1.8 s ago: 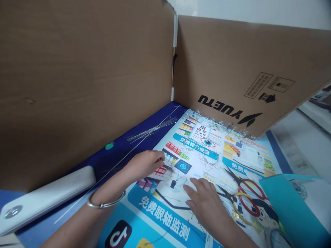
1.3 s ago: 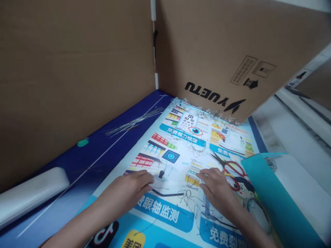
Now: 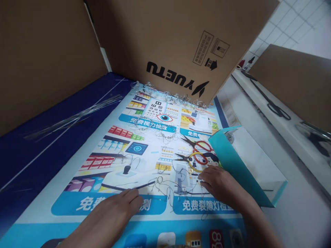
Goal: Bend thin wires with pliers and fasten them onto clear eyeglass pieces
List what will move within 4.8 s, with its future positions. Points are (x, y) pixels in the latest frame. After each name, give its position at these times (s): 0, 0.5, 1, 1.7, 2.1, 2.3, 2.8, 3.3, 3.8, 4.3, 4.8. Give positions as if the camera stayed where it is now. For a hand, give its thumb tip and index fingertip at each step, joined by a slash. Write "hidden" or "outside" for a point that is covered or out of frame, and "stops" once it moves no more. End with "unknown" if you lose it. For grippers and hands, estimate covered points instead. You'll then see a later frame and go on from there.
thin bent silver wire: hidden hidden hidden hidden (185, 189) (183, 186) (156, 184) (150, 180) (148, 175) (137, 156) (140, 161)
left hand: (133, 207)/(139, 214) (153, 202)/(156, 208) (160, 218)/(156, 226) (161, 219)/(157, 228) (160, 213)/(157, 221) (160, 203)/(164, 203) (155, 182)/(155, 188) (147, 179)/(146, 188) (144, 173)/(145, 181) (122, 154)/(127, 154) (136, 165)/(138, 167)
right hand: (202, 183)/(201, 183) (206, 190)/(203, 193) (203, 192)/(198, 188) (191, 199)/(187, 199) (188, 191)/(188, 194) (187, 189)/(186, 193) (158, 193)/(159, 192) (150, 187)/(155, 185) (151, 176)/(152, 178) (152, 157)/(149, 156) (180, 177)/(179, 182)

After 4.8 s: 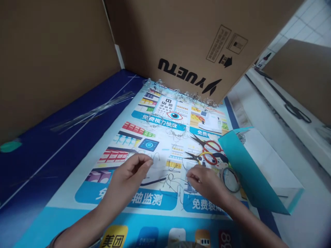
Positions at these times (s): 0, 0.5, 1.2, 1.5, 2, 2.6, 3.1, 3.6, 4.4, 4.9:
thin bent silver wire: hidden hidden (187, 198) (185, 193) (169, 176) (160, 170) (156, 173) (161, 167) (148, 152) (138, 146)
left hand: (151, 162)/(152, 164) (163, 184)/(166, 183) (170, 196)/(174, 198) (170, 194)/(175, 196) (162, 174)/(163, 182) (157, 170)/(154, 178) (155, 169)/(154, 176) (157, 163)/(157, 174) (114, 140)/(124, 144) (101, 137)/(112, 141)
right hand: (191, 176)/(190, 181) (210, 192)/(206, 194) (192, 202)/(188, 201) (189, 199)/(189, 203) (176, 180)/(173, 185) (166, 175)/(165, 176) (158, 176)/(162, 178) (165, 167)/(169, 169) (173, 158)/(171, 155) (165, 145)/(160, 142)

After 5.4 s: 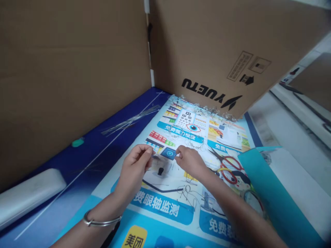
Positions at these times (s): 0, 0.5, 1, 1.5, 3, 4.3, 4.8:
thin bent silver wire: hidden hidden hidden hidden (225, 197) (218, 193) (194, 188)
left hand: (152, 150)/(154, 153) (180, 191)/(187, 187) (180, 205)/(189, 196) (181, 207)/(189, 197) (182, 203)/(190, 200) (186, 207)/(194, 201) (184, 194)/(189, 197)
right hand: (180, 158)/(179, 155) (234, 197)/(230, 196) (247, 229)/(240, 219) (250, 235)/(242, 224) (235, 208)/(233, 211) (227, 200)/(223, 200) (202, 193)/(200, 195)

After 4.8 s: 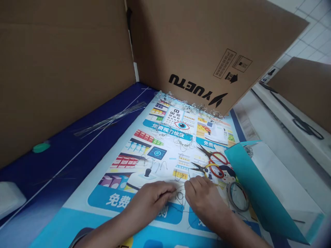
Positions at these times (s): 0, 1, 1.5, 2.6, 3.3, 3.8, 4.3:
thin bent silver wire: (183, 185) (170, 179) (167, 175) (171, 167) (183, 157) hidden hidden
left hand: (172, 193)/(177, 195) (159, 184)/(167, 184) (161, 176)/(166, 178) (163, 173)/(166, 176) (167, 183)/(173, 183) (161, 175)/(161, 171) (164, 177)/(164, 175)
right hand: (191, 190)/(188, 192) (176, 181)/(172, 183) (171, 177)/(169, 178) (177, 164)/(176, 164) (188, 157)/(186, 158) (206, 185)/(197, 179) (208, 195)/(209, 203)

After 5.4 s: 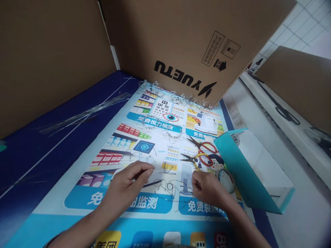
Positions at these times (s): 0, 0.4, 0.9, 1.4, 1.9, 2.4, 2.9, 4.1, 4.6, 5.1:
thin bent silver wire: (192, 178) (191, 176) (167, 184) (164, 181) (165, 178) (161, 173) (157, 173) (157, 171) (157, 176) (160, 164)
left hand: (151, 172)/(153, 171) (155, 174)/(158, 176) (163, 191)/(169, 193) (159, 185)/(163, 187) (155, 180)/(162, 181) (150, 177)/(155, 181) (154, 172)/(153, 177) (155, 170)/(153, 177) (154, 172)/(153, 179) (151, 166)/(153, 172)
right hand: (199, 185)/(198, 186) (201, 182)/(196, 182) (178, 194)/(169, 200) (170, 189)/(169, 188) (170, 181)/(169, 182) (168, 178)/(161, 176) (160, 178)/(161, 173) (163, 172)/(163, 171) (160, 176)/(164, 178) (168, 161)/(169, 164)

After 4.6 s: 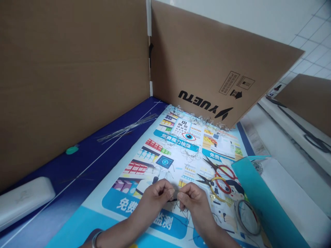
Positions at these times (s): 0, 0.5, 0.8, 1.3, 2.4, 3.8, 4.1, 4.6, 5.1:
thin bent silver wire: (176, 193) (179, 181) (177, 171) hidden hidden hidden hidden hidden hidden
thin bent silver wire: hidden hidden hidden hidden (194, 197) (196, 197) (195, 187) (186, 175) hidden
left hand: (173, 189)/(171, 195) (172, 182)/(172, 188) (164, 175)/(167, 179) (164, 175)/(165, 179) (168, 180)/(169, 186) (171, 196)/(180, 194) (167, 200)/(186, 195) (171, 202)/(186, 199) (174, 202)/(174, 207)
right hand: (179, 193)/(182, 196) (186, 179)/(187, 182) (183, 170)/(183, 172) (192, 186)/(187, 184) (200, 200)/(199, 201) (202, 197)/(202, 200) (200, 189)/(200, 191) (192, 179)/(192, 181) (184, 214)/(183, 216)

